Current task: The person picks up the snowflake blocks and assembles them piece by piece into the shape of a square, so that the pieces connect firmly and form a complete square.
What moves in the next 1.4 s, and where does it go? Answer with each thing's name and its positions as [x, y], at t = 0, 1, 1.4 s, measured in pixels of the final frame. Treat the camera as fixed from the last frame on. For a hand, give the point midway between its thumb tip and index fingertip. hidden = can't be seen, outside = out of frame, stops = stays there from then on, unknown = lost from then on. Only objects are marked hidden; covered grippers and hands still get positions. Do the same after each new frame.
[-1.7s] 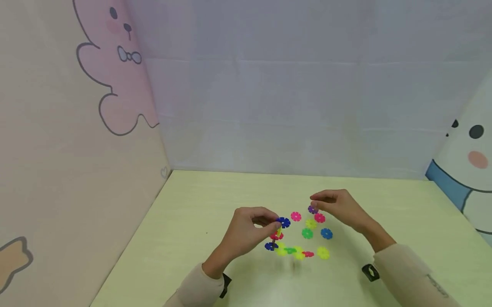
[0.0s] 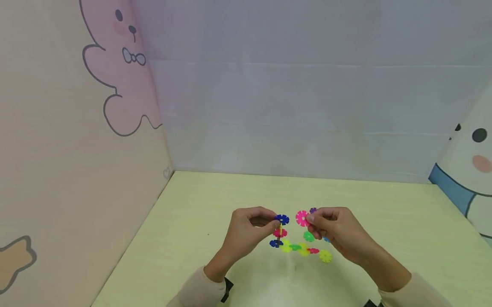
bright pink snowflake block: [303, 218] [299, 226] [297, 228]
left hand: [278, 222] [285, 228] [285, 229]
right hand: [305, 222] [302, 229] [300, 231]

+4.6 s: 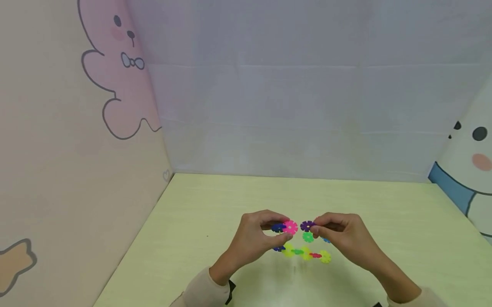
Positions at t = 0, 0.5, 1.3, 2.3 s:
right hand: [310, 230] [307, 233] [306, 234] [325, 212]

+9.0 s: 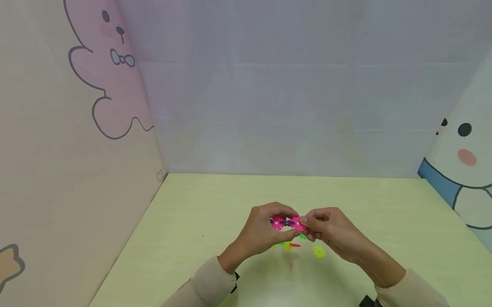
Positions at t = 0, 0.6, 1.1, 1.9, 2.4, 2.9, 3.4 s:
multicolored snowflake block chain: [283, 229] [274, 226] [274, 227] [276, 229] [278, 233] [278, 232] [298, 258]
bright pink snowflake block: [278, 223] [267, 220] [268, 221] [270, 223] [272, 228] [272, 226] [283, 247]
purple snowflake block: [288, 223] [277, 219] [278, 220] [281, 222] [283, 228] [282, 225] hidden
magenta snowflake block: [298, 223] [287, 219] [289, 221] [292, 223] [294, 229] [292, 226] [295, 238]
left hand: [298, 226] [286, 222] [287, 224] [291, 226] [293, 233] [293, 229] [298, 231]
right hand: [300, 225] [306, 224] [308, 226] [310, 229] [308, 236] [305, 230] [301, 233]

